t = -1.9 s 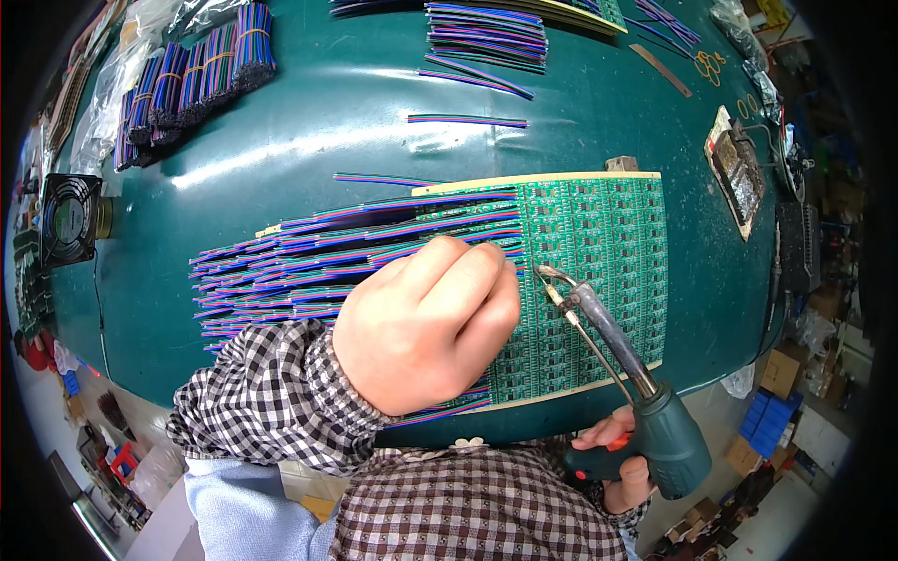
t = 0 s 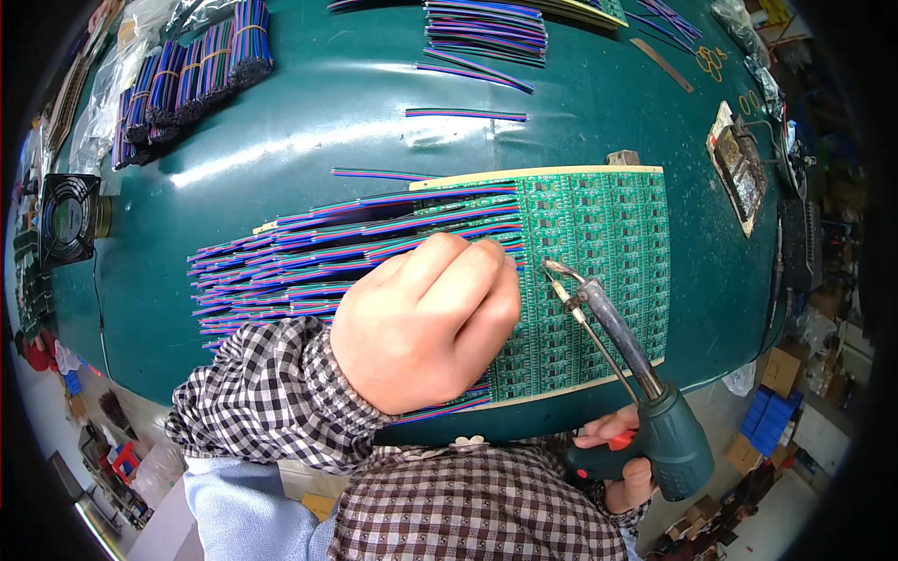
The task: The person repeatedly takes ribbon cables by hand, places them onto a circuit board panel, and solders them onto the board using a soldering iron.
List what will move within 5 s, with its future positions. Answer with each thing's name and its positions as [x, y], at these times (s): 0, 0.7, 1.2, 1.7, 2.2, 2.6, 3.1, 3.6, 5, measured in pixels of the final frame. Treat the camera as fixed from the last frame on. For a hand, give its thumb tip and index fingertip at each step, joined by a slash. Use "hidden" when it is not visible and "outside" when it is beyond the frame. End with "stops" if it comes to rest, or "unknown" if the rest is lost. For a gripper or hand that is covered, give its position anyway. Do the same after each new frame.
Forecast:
green soldering iron gun: [657, 414] [654, 414] [655, 415] [705, 379] [718, 359] [715, 368] [699, 394] [665, 413] [661, 415]
multicolored ribbon cable: [466, 114] [466, 114] [466, 114] [466, 114] [499, 122] [541, 281] [516, 271] stops
multicolored ribbon cable: [521, 265] [521, 265] [484, 260] [439, 254] stops
right hand: [631, 466]/[616, 405] [628, 467]/[613, 404] [633, 468]/[616, 406] [704, 424]/[664, 385] [723, 399]/[680, 361] [719, 416]/[672, 370] [694, 448]/[655, 397] [645, 472]/[625, 410] [635, 469]/[616, 407]

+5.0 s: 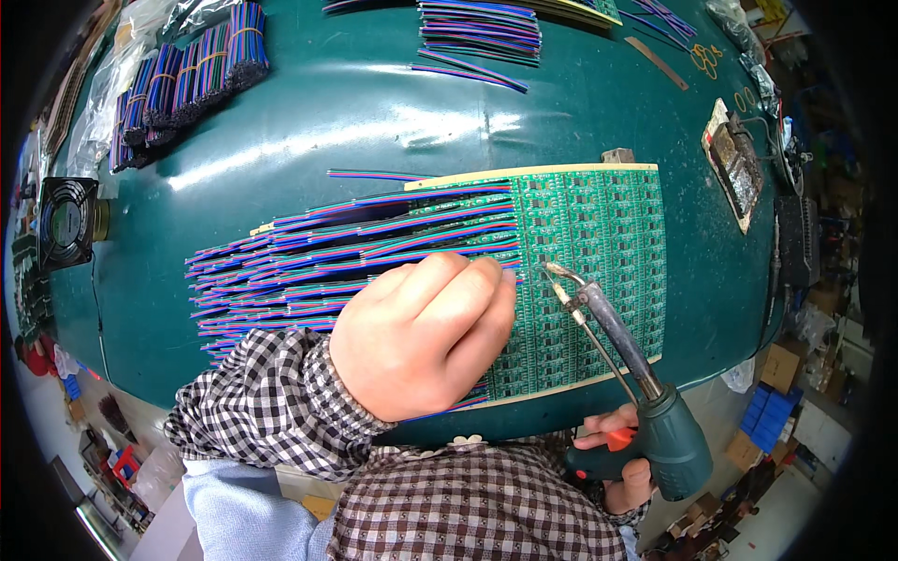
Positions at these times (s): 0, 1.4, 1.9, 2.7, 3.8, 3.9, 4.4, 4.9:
green soldering iron gun: [659, 412] [653, 415] [649, 414] [654, 415] [652, 417] [654, 416] [713, 379] [718, 359]
multicolored ribbon cable: [511, 265] [510, 265] [510, 265] [509, 264] [509, 267] [509, 265] [455, 286] [455, 286]
multicolored ribbon cable: [474, 69] [474, 69] [474, 69] [474, 69] [474, 69] [474, 69] [474, 69] [504, 99]
left hand: [470, 326]/[504, 280] [468, 321]/[501, 276] [469, 322]/[503, 277] [467, 320]/[504, 276] [466, 325]/[505, 279] [465, 325]/[507, 280] [442, 339]/[518, 291] [488, 91]/[492, 80]
right hand: [635, 467]/[615, 404] [629, 472]/[609, 415] [625, 470]/[609, 412] [632, 472]/[612, 413] [628, 475]/[610, 416] [631, 474]/[612, 416] [706, 430]/[674, 370] [724, 397]/[687, 350]

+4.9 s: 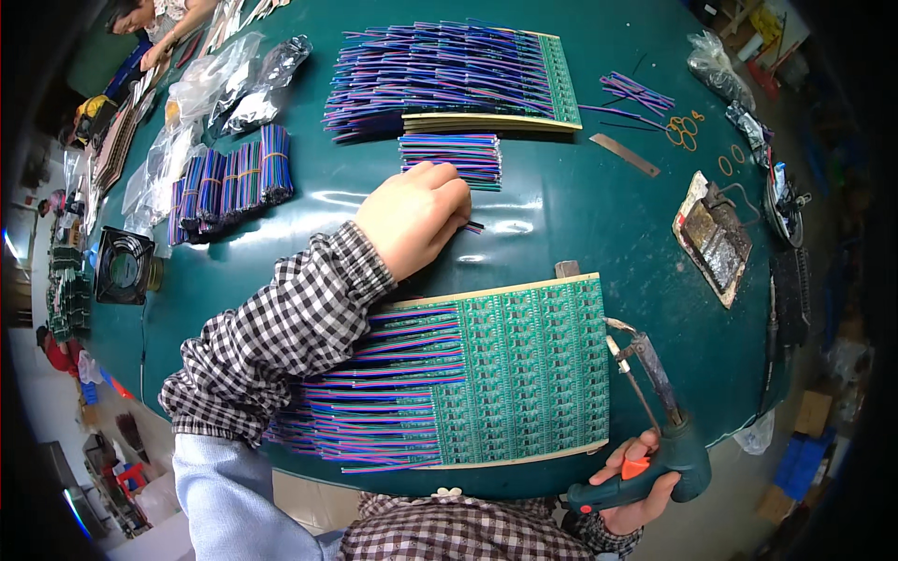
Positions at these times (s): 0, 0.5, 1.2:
green soldering iron gun: [679, 438] [665, 450] [636, 482]
multicolored ribbon cable: [469, 224] [444, 330] [464, 386]
left hand: [455, 219]/[457, 210] [430, 324]/[443, 315] [436, 422]/[461, 389]
right hand: [681, 474]/[648, 430] [662, 494]/[628, 446] [625, 532]/[602, 475]

